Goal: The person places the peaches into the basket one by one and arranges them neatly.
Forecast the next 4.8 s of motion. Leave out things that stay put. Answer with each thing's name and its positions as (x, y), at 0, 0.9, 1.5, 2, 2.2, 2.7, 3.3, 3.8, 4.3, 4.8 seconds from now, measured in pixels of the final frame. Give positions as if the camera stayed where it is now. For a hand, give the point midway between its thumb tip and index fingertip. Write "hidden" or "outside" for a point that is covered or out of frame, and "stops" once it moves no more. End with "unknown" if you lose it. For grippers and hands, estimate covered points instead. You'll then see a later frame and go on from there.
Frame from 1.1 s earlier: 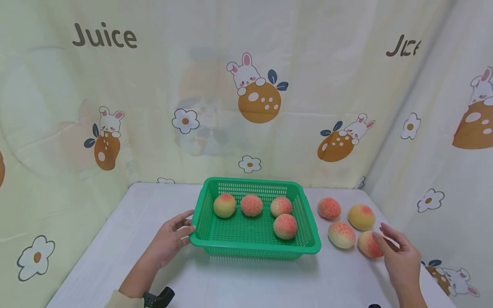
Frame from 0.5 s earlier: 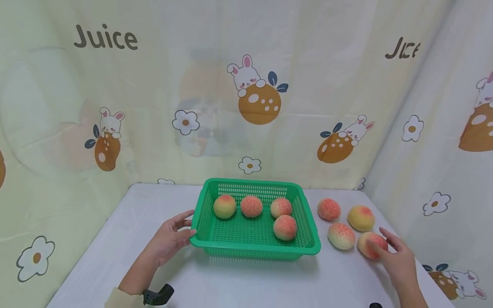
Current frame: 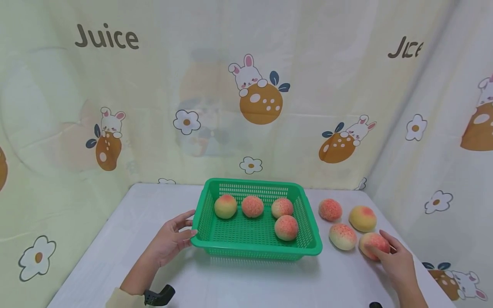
pink and pale yellow peach: (374, 246) (374, 247) (375, 247) (369, 243) (366, 243) (359, 240) (352, 236) (343, 233) (330, 229) (315, 227)
right hand: (378, 232) (380, 235) (380, 233) (373, 230) (370, 229) (363, 228) (357, 225) (348, 221) (335, 220) (321, 216)

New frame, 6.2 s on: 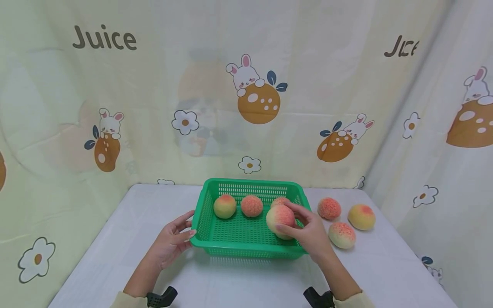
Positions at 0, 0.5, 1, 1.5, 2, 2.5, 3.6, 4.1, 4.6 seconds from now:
pink and pale yellow peach: (280, 219) (272, 217) (258, 216) (247, 214) (236, 215) (228, 216) (221, 221) (219, 224) (220, 226)
right hand: (287, 209) (278, 208) (264, 208) (253, 206) (243, 206) (235, 207) (226, 212) stops

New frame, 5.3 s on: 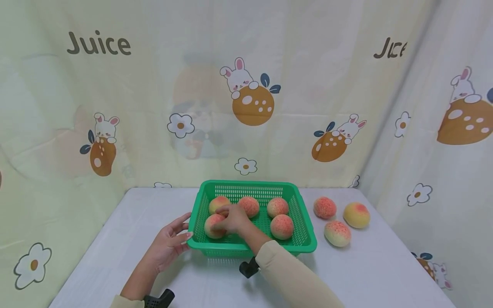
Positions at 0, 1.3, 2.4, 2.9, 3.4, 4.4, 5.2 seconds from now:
right hand: (222, 217) (229, 214) (247, 209) (257, 209) (269, 211) (317, 209) (346, 214)

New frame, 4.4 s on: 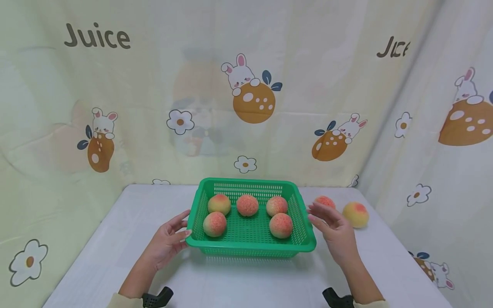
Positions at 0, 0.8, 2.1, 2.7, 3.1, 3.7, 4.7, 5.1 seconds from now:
red-speckled pale peach: (337, 233) (337, 233) (336, 233) (336, 233) (336, 232) (335, 230) (332, 223) (322, 221)
right hand: (317, 208) (345, 213) (342, 222) (340, 225) (340, 224) (339, 222) (337, 214) (328, 214)

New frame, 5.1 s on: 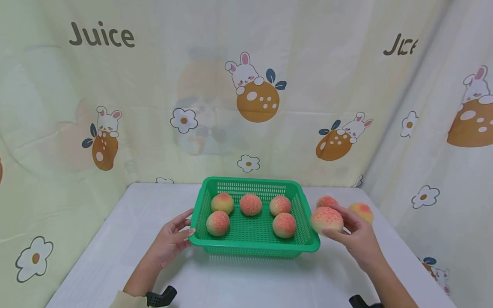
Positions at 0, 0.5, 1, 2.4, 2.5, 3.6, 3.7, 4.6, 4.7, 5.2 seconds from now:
red-speckled pale peach: (327, 221) (310, 221) (299, 220) (273, 216) (271, 215) (254, 219) (254, 219) (251, 222) stops
right hand: (332, 214) (316, 212) (304, 211) (277, 208) (276, 208) (258, 212) (258, 212) (255, 215) stops

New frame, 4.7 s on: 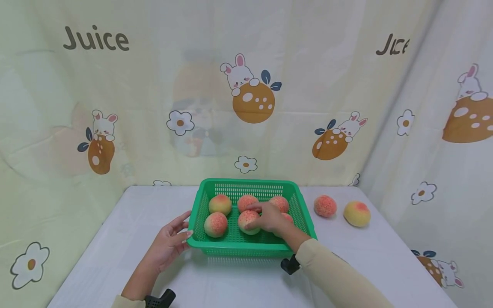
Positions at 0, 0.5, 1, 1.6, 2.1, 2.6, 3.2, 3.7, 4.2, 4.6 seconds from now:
right hand: (252, 216) (252, 215) (252, 216) (253, 214) (254, 213) (260, 209) (282, 201) (313, 194) (340, 194) (352, 195)

